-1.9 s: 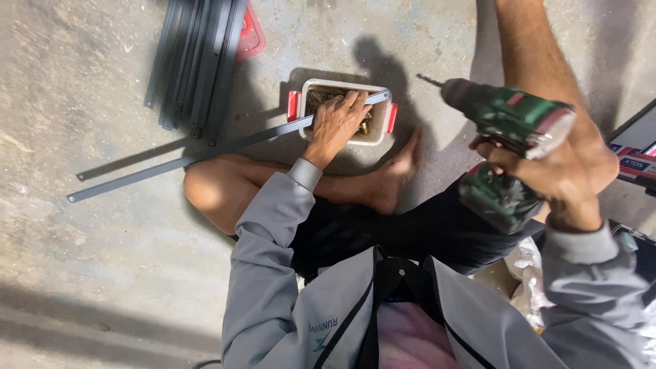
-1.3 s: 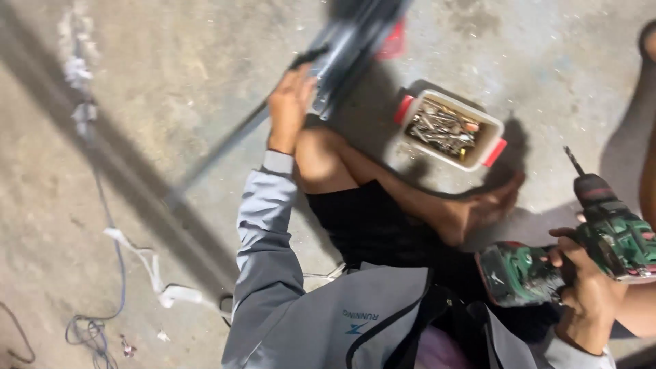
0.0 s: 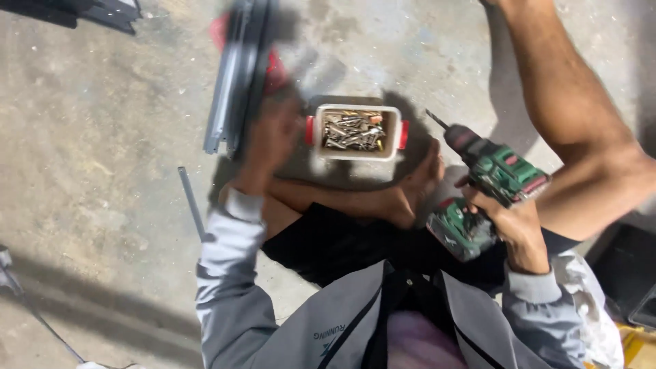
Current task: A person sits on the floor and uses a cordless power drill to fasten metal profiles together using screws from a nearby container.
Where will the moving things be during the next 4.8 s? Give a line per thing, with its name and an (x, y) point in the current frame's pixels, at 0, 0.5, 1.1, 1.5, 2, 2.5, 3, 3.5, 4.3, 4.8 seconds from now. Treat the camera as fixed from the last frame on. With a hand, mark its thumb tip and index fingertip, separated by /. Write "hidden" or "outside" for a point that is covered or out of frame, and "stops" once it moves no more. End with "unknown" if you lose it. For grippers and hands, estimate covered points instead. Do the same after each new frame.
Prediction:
green cordless drill: (488, 187) (503, 176) (474, 155) (469, 152) (460, 144) (462, 140) (455, 141) (453, 138) (548, 180) (534, 182)
left hand: (298, 123)/(297, 99) (367, 137)/(369, 120) (373, 140)/(374, 123) (373, 140)/(374, 123) (373, 140)/(375, 122) (374, 139)/(375, 123) (373, 140)/(376, 123) (375, 140)/(376, 123) (319, 135)/(320, 134) (332, 167)/(336, 163)
right hand: (469, 194)/(471, 179) (484, 189)/(481, 168) (443, 169)/(463, 139) (459, 163)/(458, 144) (468, 162)/(464, 147) (471, 159)/(462, 142) (469, 160)/(464, 148) (449, 157)/(452, 130) (529, 192)/(526, 171) (513, 197)/(511, 172)

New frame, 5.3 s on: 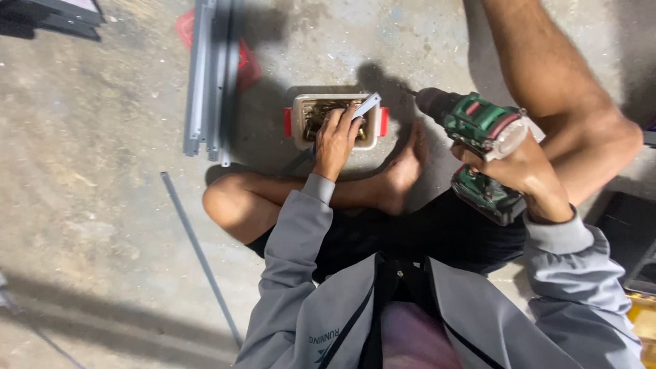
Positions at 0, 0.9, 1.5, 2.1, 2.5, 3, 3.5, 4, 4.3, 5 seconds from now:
green cordless drill: (484, 144) (445, 121) (438, 116) (432, 114) (433, 113) (479, 113) (486, 163) (453, 165) (443, 178) (433, 174)
short grey metal strip: (332, 134) (325, 128) (324, 127) (324, 127) (325, 128) (332, 133) (185, 201) (166, 218) (161, 219) (141, 223)
left hand: (359, 121)/(353, 105) (367, 117)/(359, 108) (366, 119)/(357, 107) (365, 118)/(357, 105) (367, 119)/(358, 105) (371, 122)/(362, 107) (261, 152)/(248, 135) (199, 207)/(178, 207) (185, 114)/(180, 108) (192, 103)/(186, 103)
right hand: (460, 155)/(463, 135) (423, 138)/(437, 112) (446, 131)/(443, 118) (444, 132)/(434, 118) (444, 131)/(439, 116) (447, 76)/(441, 54) (483, 159)/(472, 145) (437, 175)/(438, 142) (427, 184)/(430, 154) (418, 181)/(422, 164)

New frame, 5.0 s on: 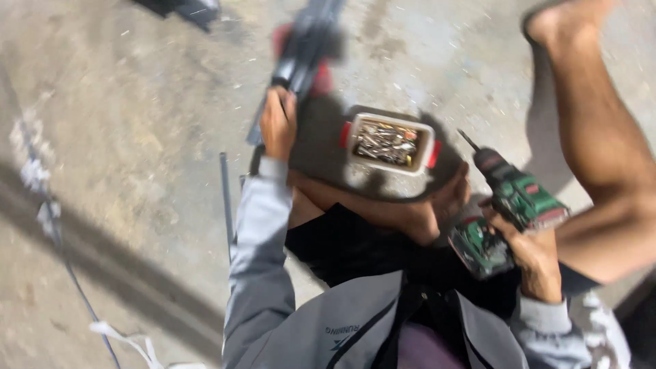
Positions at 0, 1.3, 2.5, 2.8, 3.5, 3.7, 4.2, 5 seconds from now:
green cordless drill: (507, 210) (511, 165) (507, 158) (501, 151) (517, 155) (557, 161) (586, 214) (543, 172)
short grey metal strip: (275, 97) (390, 162) (397, 160) (396, 159) (395, 155) (395, 150) (393, 141) (393, 145)
left hand: (291, 97)/(286, 96) (433, 149)/(421, 140) (435, 148)/(424, 139) (434, 147)/(424, 138) (428, 144)/(419, 131) (423, 139)/(417, 127) (335, 145)/(341, 143) (435, 137)/(427, 124)
right hand: (489, 213)/(497, 198) (482, 173)/(503, 161) (499, 175)/(508, 153) (494, 169)/(503, 153) (528, 179)/(517, 152) (537, 184)/(538, 162) (560, 219)/(564, 205) (515, 188)/(531, 158)

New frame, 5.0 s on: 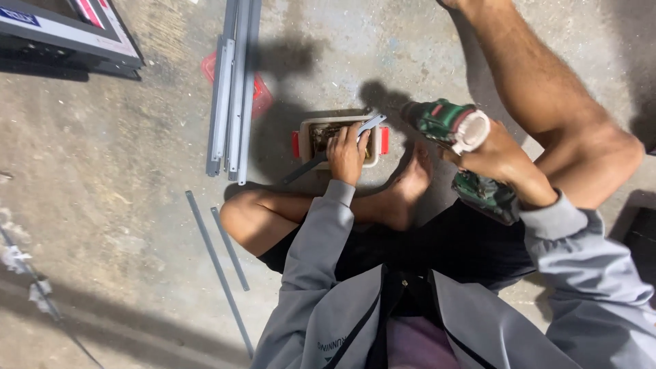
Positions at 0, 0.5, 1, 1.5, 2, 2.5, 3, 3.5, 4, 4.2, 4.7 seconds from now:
green cordless drill: (461, 144) (444, 136) (434, 127) (440, 125) (434, 123) (429, 124) (435, 119) (440, 120) (483, 155) (484, 171) (462, 166)
short grey metal strip: (334, 150) (337, 154) (343, 155) (343, 156) (344, 154) (345, 154) (343, 153) (345, 153) (274, 181) (177, 240) (198, 269)
left hand: (371, 133)/(361, 123) (376, 133)/(366, 125) (379, 134)/(369, 127) (379, 135)/(368, 127) (379, 134)/(368, 127) (379, 133)/(369, 126) (377, 131)/(366, 124) (379, 134)/(368, 122) (305, 156)/(290, 144) (187, 232)/(171, 229) (196, 190)/(190, 187)
right hand: (440, 164)/(450, 133) (422, 156)/(436, 126) (446, 145)/(440, 133) (452, 142)/(446, 130) (442, 140)/(433, 124) (436, 140)/(435, 120) (433, 138)/(440, 123) (454, 141)/(439, 124) (475, 158)/(466, 154) (473, 165)/(468, 138) (448, 172)/(446, 155)

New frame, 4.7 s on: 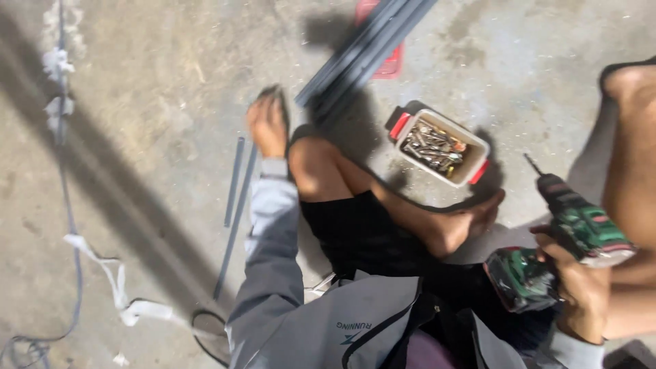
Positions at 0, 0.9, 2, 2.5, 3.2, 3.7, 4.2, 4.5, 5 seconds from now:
green cordless drill: (564, 246) (546, 236) (573, 215) (568, 203) (569, 197) (572, 196) (572, 196) (567, 196) (561, 190)
short grey metal strip: hidden (380, 43) (435, 161) stops
left hand: (278, 104)/(274, 97) (381, 74)/(380, 57) (480, 165)/(475, 152) (484, 166)/(475, 154) stops
right hand: (545, 243)/(553, 227) (527, 243)/(534, 220) (534, 218)/(555, 202) (550, 213)/(562, 197) (561, 212)/(562, 202) (566, 207)/(571, 204) (559, 210)/(568, 200) (557, 211)/(571, 204) (545, 201)/(556, 189)

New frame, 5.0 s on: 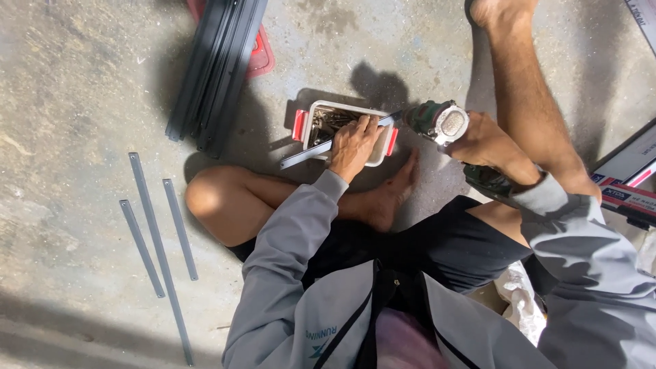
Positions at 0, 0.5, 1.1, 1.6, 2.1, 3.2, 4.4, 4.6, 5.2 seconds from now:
green cordless drill: (451, 132) (456, 133) (453, 130) (459, 140) (523, 172) (482, 169) (469, 128) (464, 127) (458, 124)
short grey metal strip: (340, 140) (340, 140) (340, 141) (340, 138) (346, 128) (331, 122) (342, 131) stops
left hand: (384, 126)/(373, 116) (384, 126)/(374, 116) (383, 125)/(373, 115) (383, 124)/(373, 114) (377, 119)/(370, 105) (370, 115)/(362, 102) (388, 121)/(376, 111) stops
right hand: (441, 148)/(447, 131) (448, 153)/(449, 139) (442, 149)/(447, 134) (445, 155)/(458, 147) (499, 185)/(505, 152) (460, 185)/(468, 159) (458, 151)/(466, 135) (455, 152)/(465, 132) (447, 142)/(459, 135)

